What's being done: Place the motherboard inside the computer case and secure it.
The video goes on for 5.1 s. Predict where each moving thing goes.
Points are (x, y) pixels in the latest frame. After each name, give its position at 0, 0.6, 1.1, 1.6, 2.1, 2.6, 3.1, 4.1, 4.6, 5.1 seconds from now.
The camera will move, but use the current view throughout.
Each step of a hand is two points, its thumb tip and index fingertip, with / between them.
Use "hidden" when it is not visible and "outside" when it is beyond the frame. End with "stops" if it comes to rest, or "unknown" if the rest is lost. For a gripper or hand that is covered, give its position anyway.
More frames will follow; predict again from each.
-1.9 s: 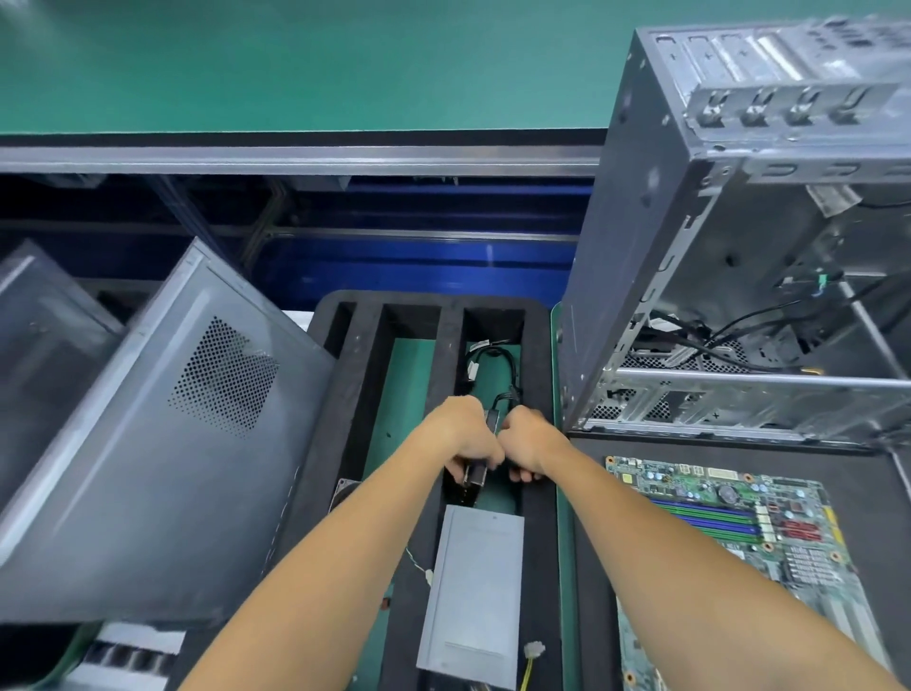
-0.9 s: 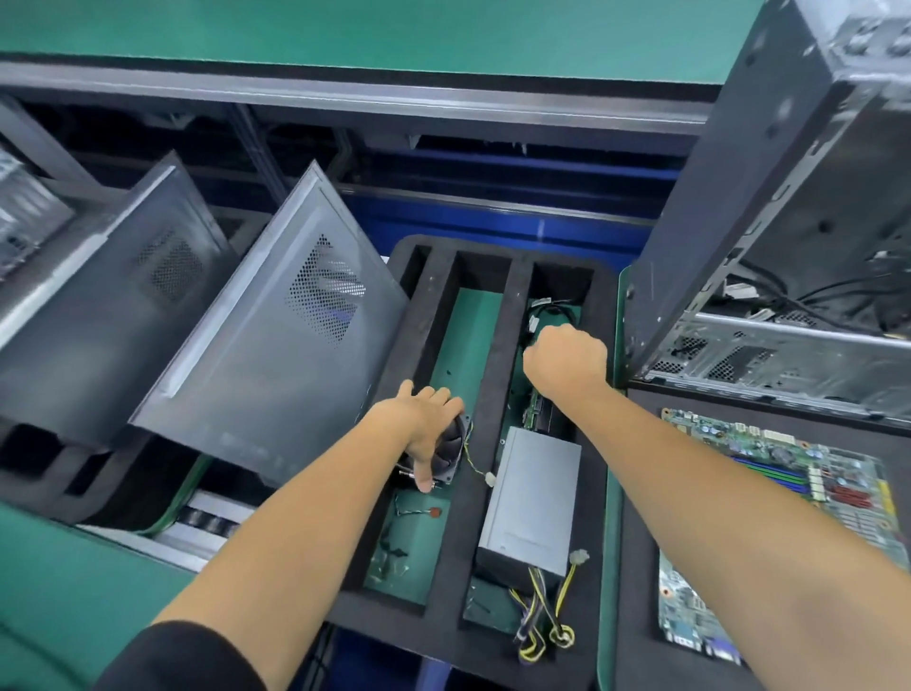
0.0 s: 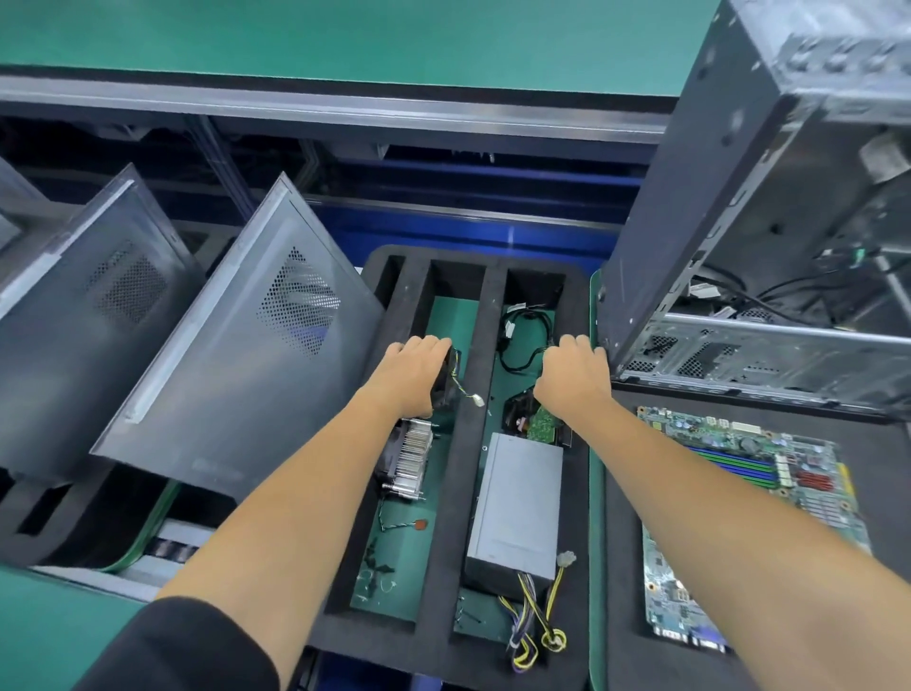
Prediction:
hard drive in metal bracket: (541, 419) (536, 423) (538, 432) (535, 437) (535, 430) (553, 423) (519, 409) (516, 395) stops
finned CPU heatsink: (407, 459) (410, 478) (430, 378) (417, 440) (413, 484) stops
black cable: (524, 336) (524, 336) (524, 336) (524, 336) (524, 336) (524, 336) (524, 336) (524, 336) (529, 333) (534, 215)
left hand: (431, 402)/(447, 339) (399, 516)/(442, 415) (426, 408)/(451, 310) (402, 470)/(443, 376) (445, 438)/(443, 392) (553, 398)/(539, 362) (509, 386)/(512, 364) (520, 339)/(525, 330) (538, 352)/(542, 353) (538, 191)/(540, 193)
right hand: (542, 371)/(552, 362) (532, 376)/(535, 374) (523, 369)/(527, 370) (525, 382)/(530, 374) (528, 383)/(550, 359) (570, 401)/(565, 413) (574, 399)/(565, 412) (545, 390)/(546, 386) (540, 393)/(548, 386) (538, 380)/(552, 385)

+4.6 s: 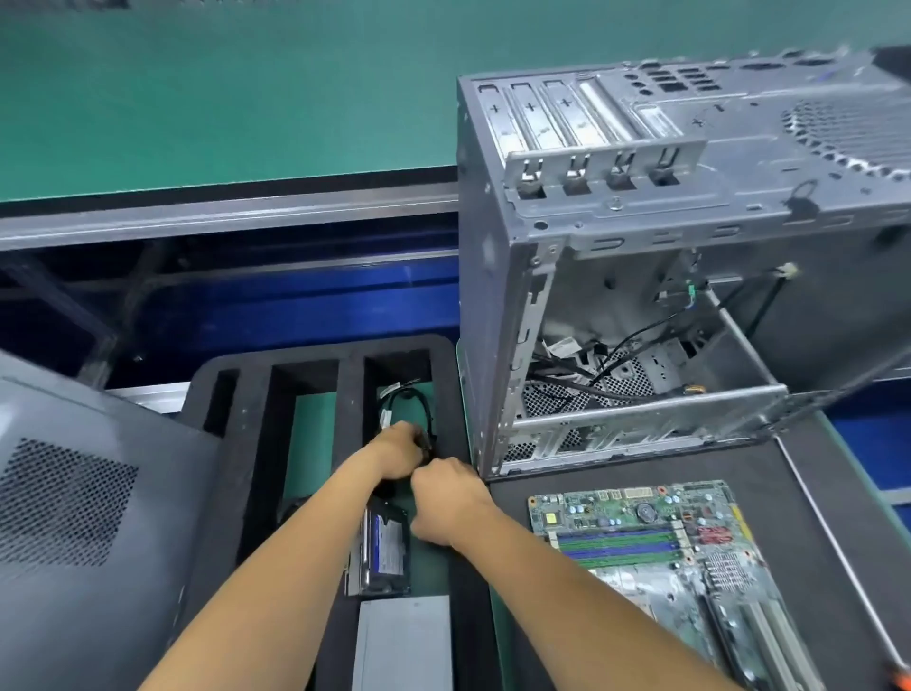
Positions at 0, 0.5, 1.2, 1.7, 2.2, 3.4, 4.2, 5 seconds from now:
black cable: (407, 420) (362, 311) (407, 420) (406, 428) stops
gray power supply: (404, 648) (404, 648) (404, 648) (404, 648) (404, 648) outside outside (279, 662)
left hand: (416, 451)/(423, 446) (349, 294)/(350, 297) (422, 443)/(406, 427) (416, 455)/(422, 452) (454, 510)/(464, 515) (464, 595)/(394, 549) (420, 575)/(368, 559) (327, 437)/(264, 422)
right hand: (422, 509)/(429, 500) (418, 493)/(432, 500) (420, 502)/(427, 495) (447, 528)/(440, 530) (588, 538)/(580, 549) (624, 626)/(620, 581) (483, 589)/(490, 578) (496, 561)/(498, 565)

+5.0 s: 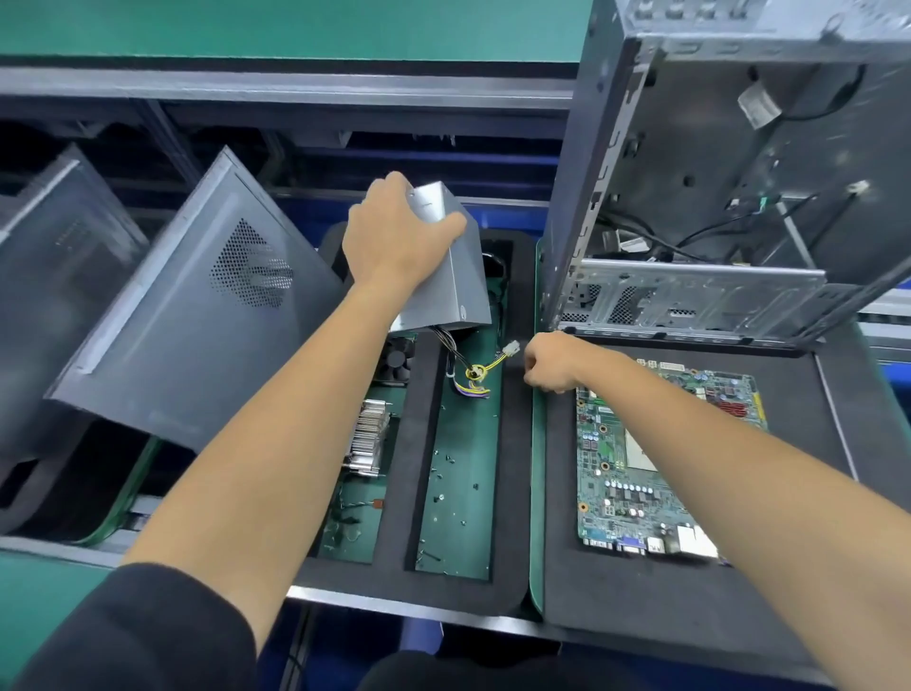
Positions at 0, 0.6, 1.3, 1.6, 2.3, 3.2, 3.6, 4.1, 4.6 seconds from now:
gray power supply: (441, 268) (448, 351) (455, 451) (457, 450) (461, 433) stops
left hand: (458, 213)/(416, 203) (476, 304)/(439, 296) (495, 419)/(462, 398) (507, 405)/(459, 383) (617, 378)/(606, 367) (631, 307)/(630, 311) (706, 268)/(704, 260) (669, 340)/(658, 353) (640, 365)/(586, 363)
right hand: (544, 373)/(544, 381) (539, 374)/(534, 380) (554, 383)/(540, 392) (565, 382)/(558, 396) (766, 422)/(799, 432) (782, 324)/(776, 338) (797, 307)/(783, 321) (755, 388)/(760, 399) (748, 392)/(756, 388)

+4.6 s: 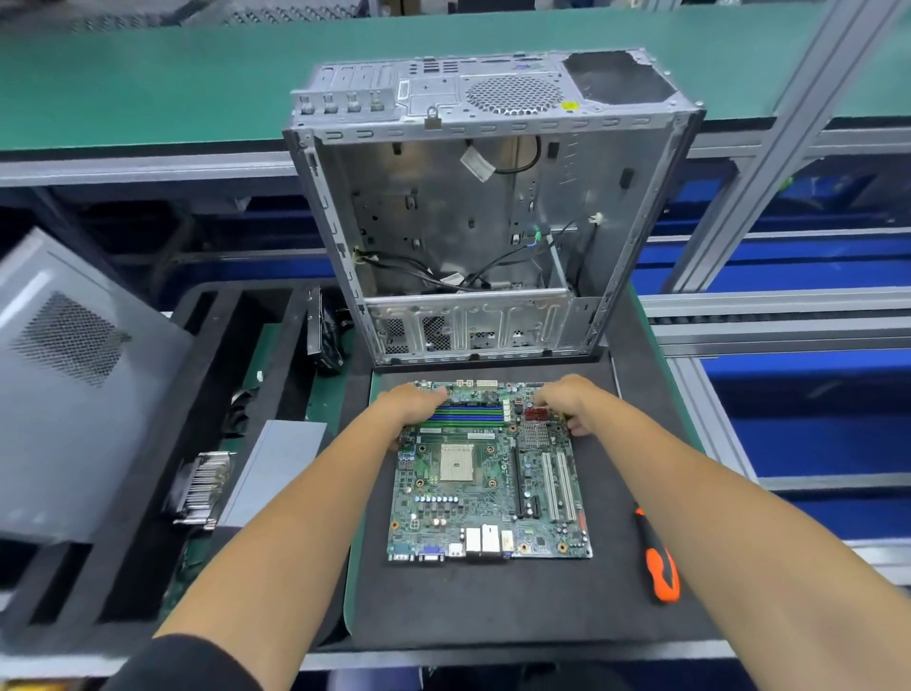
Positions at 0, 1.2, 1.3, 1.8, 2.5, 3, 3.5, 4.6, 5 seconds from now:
green motherboard: (488, 470) (489, 465) (486, 462) (365, 444) (222, 413) (231, 365) (256, 369) (255, 371) (243, 375)
left hand: (443, 385)/(410, 390) (414, 379)/(399, 395) (408, 370)/(396, 390) (280, 357)/(268, 378) (136, 336)/(146, 359) (151, 298)/(159, 330) (178, 308)/(187, 335) (199, 310)/(189, 308) (294, 286)/(293, 293)
right hand: (536, 397)/(554, 392) (566, 402)/(571, 404) (562, 396)/(569, 396) (453, 383)/(449, 382) (302, 337)/(297, 342) (305, 296)/(301, 298) (316, 305)/(323, 304) (278, 313)/(297, 302) (299, 339)/(308, 342)

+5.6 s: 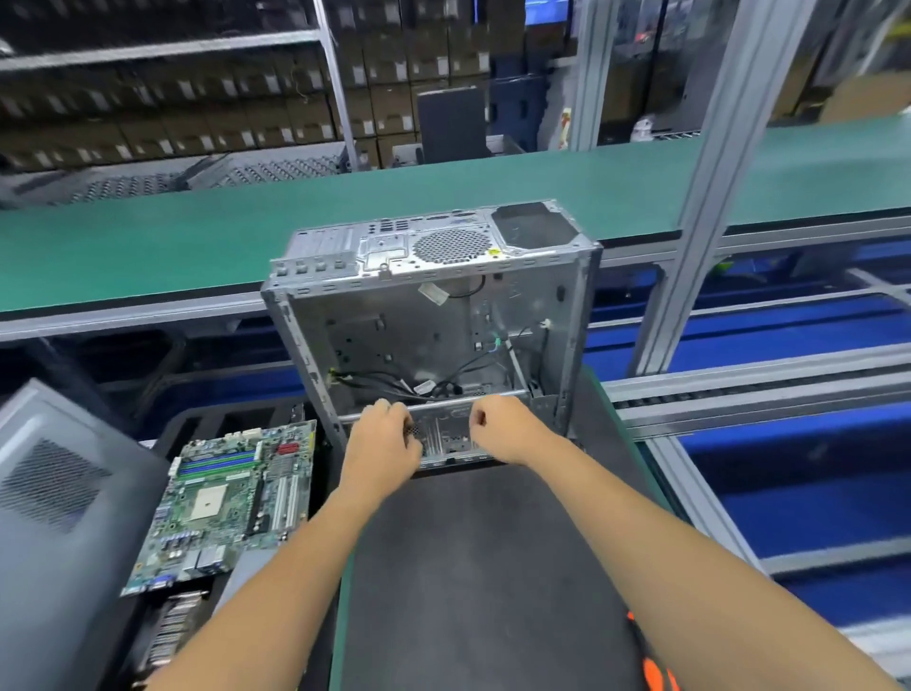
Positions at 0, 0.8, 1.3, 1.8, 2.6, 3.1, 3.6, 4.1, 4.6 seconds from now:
open metal computer case: (438, 335) (443, 335) (429, 348) (409, 377) (437, 435) (437, 451) (441, 453) (447, 451) (467, 458)
left hand: (407, 434)/(405, 426) (439, 402)/(418, 414) (421, 402)/(407, 415) (376, 401)/(372, 417) (396, 420)/(410, 399) (409, 425)/(396, 447) (409, 424)/(398, 449) (416, 417)/(404, 439) (453, 437)/(407, 439)
right hand: (481, 423)/(477, 433) (463, 401)/(474, 408) (452, 397)/(459, 407) (428, 403)/(437, 414) (435, 434)/(443, 437) (442, 443)/(461, 451) (442, 428)/(452, 446) (433, 421)/(441, 440) (447, 399)/(436, 388)

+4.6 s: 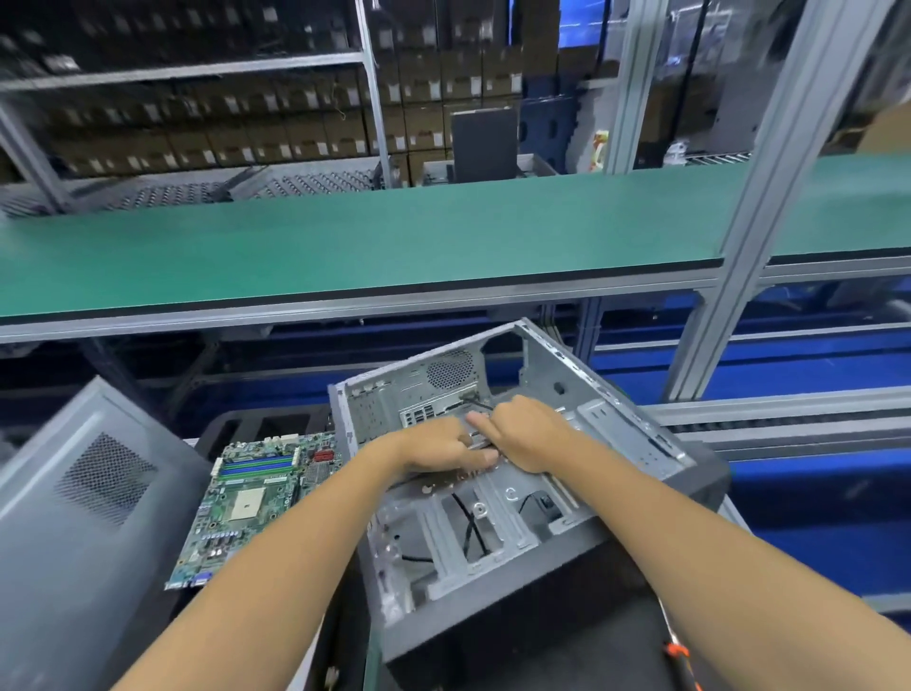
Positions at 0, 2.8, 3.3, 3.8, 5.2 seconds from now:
open metal computer case: (505, 477) (519, 505) (496, 496) (504, 479) (506, 485)
right hand: (490, 418)/(478, 406) (491, 439)/(461, 391) (466, 438)/(434, 386) (464, 425)/(450, 386) (570, 479)/(567, 483)

